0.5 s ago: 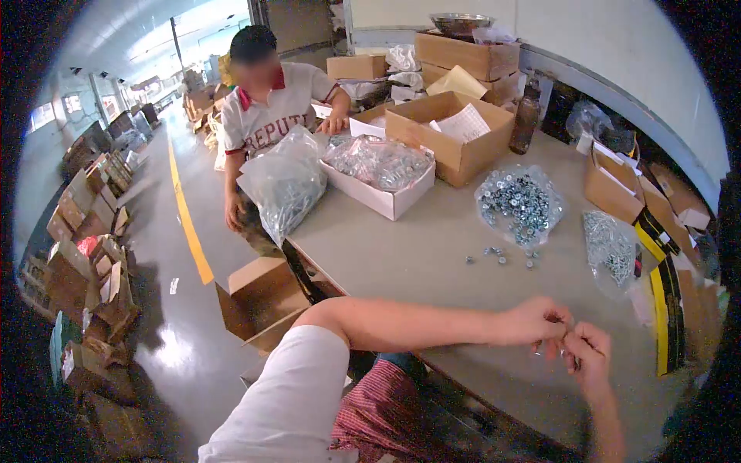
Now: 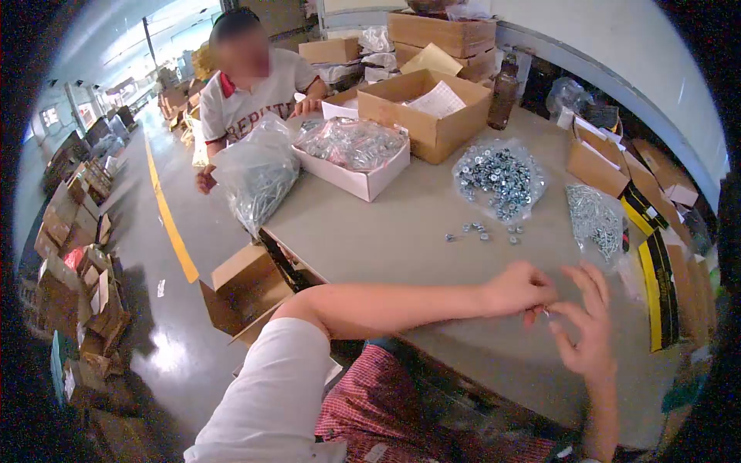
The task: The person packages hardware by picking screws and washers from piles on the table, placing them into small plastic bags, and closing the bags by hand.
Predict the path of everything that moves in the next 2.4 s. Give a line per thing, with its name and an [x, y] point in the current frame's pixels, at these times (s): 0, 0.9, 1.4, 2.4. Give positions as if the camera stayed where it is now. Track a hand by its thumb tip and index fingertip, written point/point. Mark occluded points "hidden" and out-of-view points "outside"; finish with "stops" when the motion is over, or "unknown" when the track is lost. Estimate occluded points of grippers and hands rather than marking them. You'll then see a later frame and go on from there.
small metal screw with washer: [546, 313] [576, 275] [549, 286] hidden
left hand: [553, 297]/[543, 310] [545, 240]/[540, 233] [534, 314]/[535, 303] [527, 345]/[534, 338]
right hand: [562, 319]/[563, 308] [577, 314]/[580, 286] [553, 303]/[553, 284] [458, 262]/[457, 242]

